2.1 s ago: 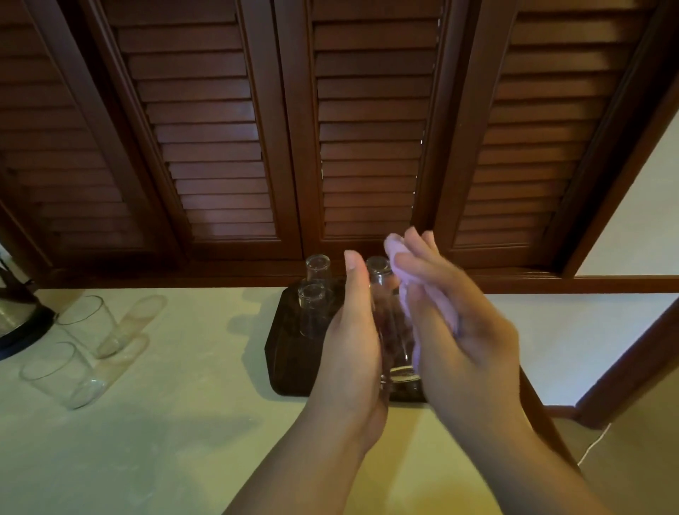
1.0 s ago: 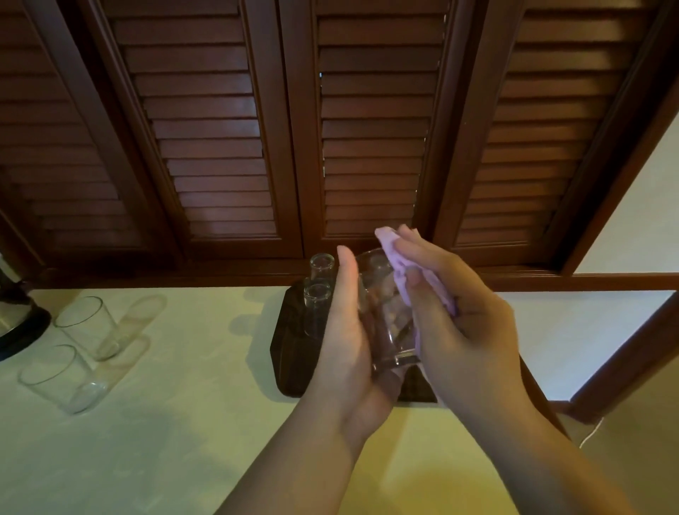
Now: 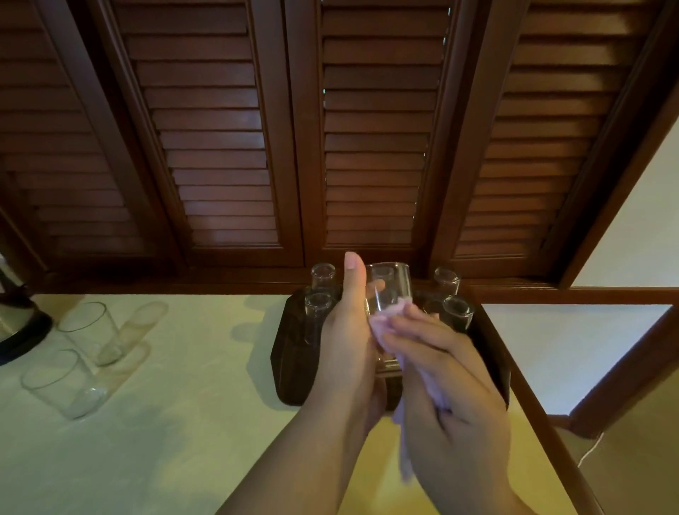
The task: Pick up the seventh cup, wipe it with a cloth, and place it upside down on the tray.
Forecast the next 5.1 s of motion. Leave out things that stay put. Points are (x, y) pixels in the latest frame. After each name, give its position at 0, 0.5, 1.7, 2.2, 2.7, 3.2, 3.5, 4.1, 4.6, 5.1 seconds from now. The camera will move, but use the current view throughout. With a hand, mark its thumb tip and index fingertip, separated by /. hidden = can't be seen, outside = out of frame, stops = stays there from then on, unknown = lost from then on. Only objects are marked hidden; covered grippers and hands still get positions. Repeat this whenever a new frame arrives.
clear drinking glass: (384, 310) (377, 315) (362, 308) (363, 301) (358, 298) (369, 310) (365, 301) (372, 292) (391, 303) (378, 310)
light purple cloth: (401, 342) (399, 332) (384, 340) (397, 332) (391, 320) (397, 318) (412, 321) (405, 355) (419, 299) (402, 304)
left hand: (356, 260)/(404, 279) (358, 264)/(419, 307) (341, 258)/(391, 302) (348, 241)/(384, 269) (352, 242)/(387, 281) (364, 253)/(397, 277) (344, 246)/(391, 261) (354, 255)/(355, 255) (389, 288)/(379, 278) (379, 283)/(376, 282)
right hand: (404, 349)/(386, 321) (392, 322)/(371, 306) (382, 335)/(365, 304) (393, 322)/(373, 308) (375, 316)/(366, 291) (385, 303)/(378, 286) (402, 312)/(394, 294) (412, 283)/(379, 272) (415, 261)/(394, 270) (404, 273)/(382, 280)

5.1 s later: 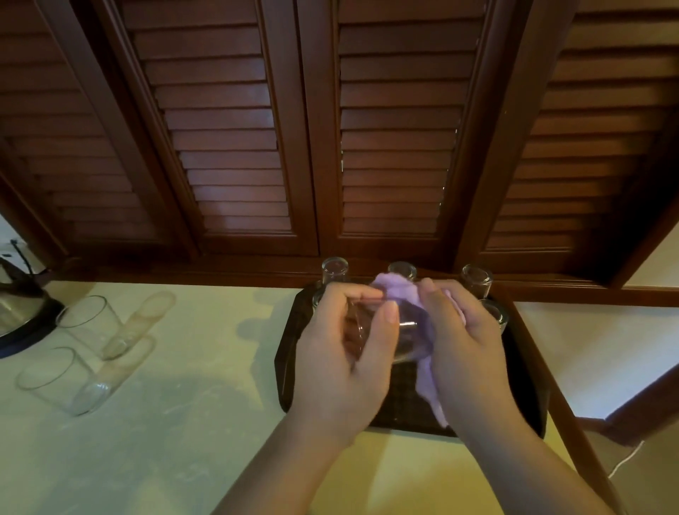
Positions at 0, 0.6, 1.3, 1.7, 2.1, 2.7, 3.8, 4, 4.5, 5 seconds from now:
clear drinking glass: (390, 330) (386, 342) (425, 358) (430, 347) (401, 334) (396, 328) (382, 340) (385, 347) (408, 358) (435, 365)
light purple cloth: (420, 323) (417, 327) (464, 369) (455, 330) (415, 317) (422, 330) (404, 346) (406, 378) (430, 432) (489, 430)
left hand: (392, 300)/(389, 296) (370, 289)/(375, 311) (455, 393)/(423, 311) (448, 350)/(433, 337) (393, 323)/(426, 319) (361, 279)/(398, 287) (357, 299)/(413, 316) (397, 294)/(420, 315) (414, 284)/(417, 305) (441, 329)/(431, 311)
right hand: (425, 285)/(396, 292) (436, 315)/(410, 318) (446, 321)/(431, 339) (475, 280)/(446, 283) (439, 321)/(441, 271) (434, 326)/(410, 291) (428, 316)/(404, 291) (421, 371)/(409, 330) (458, 393)/(436, 374) (480, 432)/(492, 405)

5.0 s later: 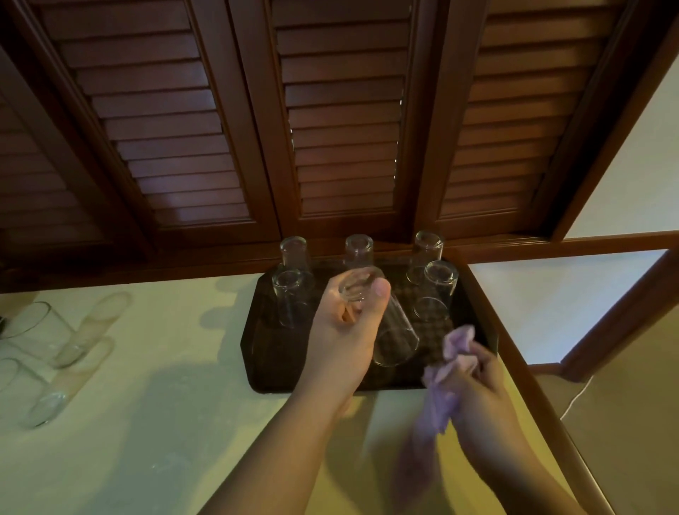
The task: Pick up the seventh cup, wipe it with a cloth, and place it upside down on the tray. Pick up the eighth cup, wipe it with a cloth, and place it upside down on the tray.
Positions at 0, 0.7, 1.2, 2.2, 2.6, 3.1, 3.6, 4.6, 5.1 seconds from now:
clear drinking glass: (382, 319) (415, 324) (436, 329) (441, 328) (446, 329) (454, 327) stops
clear drinking glass: (21, 393) (21, 393) (21, 393) (21, 393) (21, 393) (21, 393) (21, 393) outside outside
light purple cloth: (447, 377) (407, 398) (413, 394) (419, 395) (423, 399) (414, 387) (183, 381) outside outside
left hand: (386, 285)/(380, 272) (436, 305)/(415, 288) (471, 330)/(445, 296) (475, 335)/(435, 296) (472, 335)/(439, 302) (396, 334)/(381, 321) (58, 407)/(66, 410) outside outside
right hand: (438, 381)/(448, 355) (404, 424)/(393, 402) (426, 413)/(421, 388) (424, 406)/(422, 387) (427, 401)/(421, 390) (428, 398)/(422, 373) (172, 375)/(168, 359) outside outside

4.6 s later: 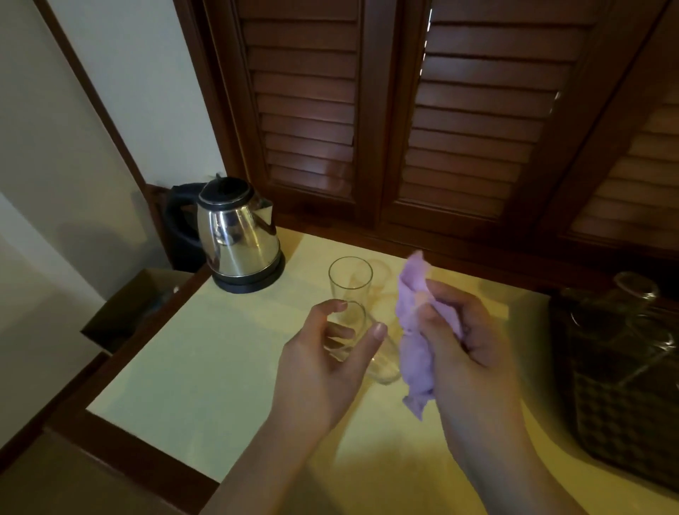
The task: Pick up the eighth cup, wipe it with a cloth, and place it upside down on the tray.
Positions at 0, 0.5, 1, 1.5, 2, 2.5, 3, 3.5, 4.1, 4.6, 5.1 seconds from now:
clear drinking glass: (363, 346) (405, 315) (483, 284) (552, 306) (535, 321) (586, 374) (622, 354) outside outside outside outside
light purple cloth: (420, 331) (441, 306) (524, 291) (617, 386) (594, 377) (648, 444) (663, 431) outside outside outside outside
left hand: (377, 323)/(347, 303) (404, 232)/(420, 256) (499, 217)/(521, 237) (609, 276)/(537, 238) (546, 264)/(586, 297) (632, 283)/(674, 349) (660, 340)/(678, 351) outside outside outside outside
right hand: (427, 304)/(426, 287) (431, 289)/(417, 229) (518, 326)/(512, 252) (635, 309)/(563, 304) (617, 343)/(611, 277) outside (667, 453)/(673, 395) outside outside outside outside

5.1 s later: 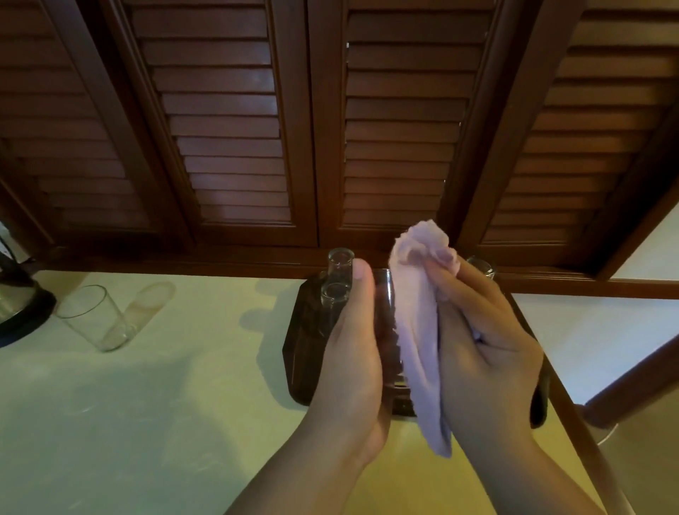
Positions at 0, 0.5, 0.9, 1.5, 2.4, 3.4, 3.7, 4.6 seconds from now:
clear drinking glass: (386, 331) (384, 320) (400, 323) (398, 310) (411, 302) (398, 312) (391, 297) (387, 304)
light purple cloth: (420, 316) (410, 336) (425, 307) (409, 370) (419, 365) (424, 313) (398, 372) (402, 377)
left hand: (372, 266)/(407, 278) (376, 260)/(415, 278) (381, 269)/(419, 288) (379, 244)/(411, 275) (425, 257)/(420, 276) (385, 246)/(421, 278) (396, 248)/(410, 279) (345, 241)/(392, 283)
right hand: (442, 299)/(430, 266) (426, 332)/(421, 287) (450, 301)/(439, 256) (421, 368)/(427, 319) (434, 354)/(439, 313) (440, 302)/(441, 263) (412, 364)/(416, 320) (426, 363)/(420, 319)

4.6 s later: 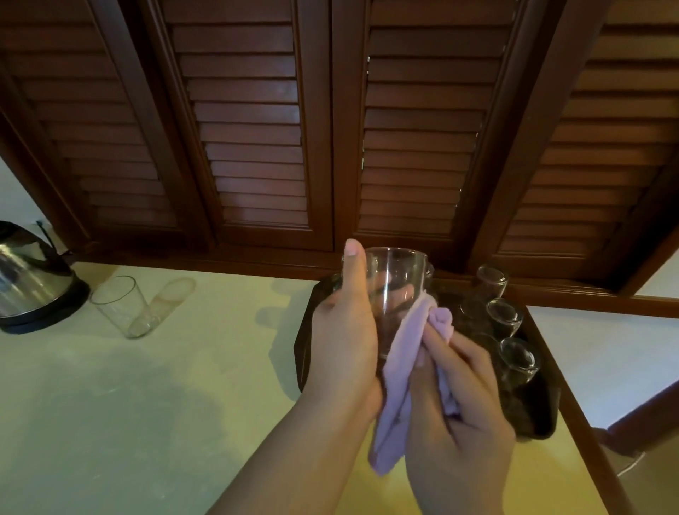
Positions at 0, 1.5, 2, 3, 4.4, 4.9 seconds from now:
clear drinking glass: (393, 302) (337, 297) (274, 294) (315, 291) (361, 339) (308, 325)
light purple cloth: (403, 370) (351, 306) (275, 300) (343, 367) (396, 407) (327, 375)
left hand: (354, 240)/(399, 283) (325, 237)/(365, 279) (251, 240)/(313, 264) (313, 253)/(341, 261) (357, 322)/(357, 304) (314, 295)/(316, 296)
right hand: (427, 357)/(423, 315) (368, 276)/(365, 254) (293, 261)/(286, 237) (368, 300)/(333, 284) (383, 329)/(355, 347) (354, 308)/(328, 324)

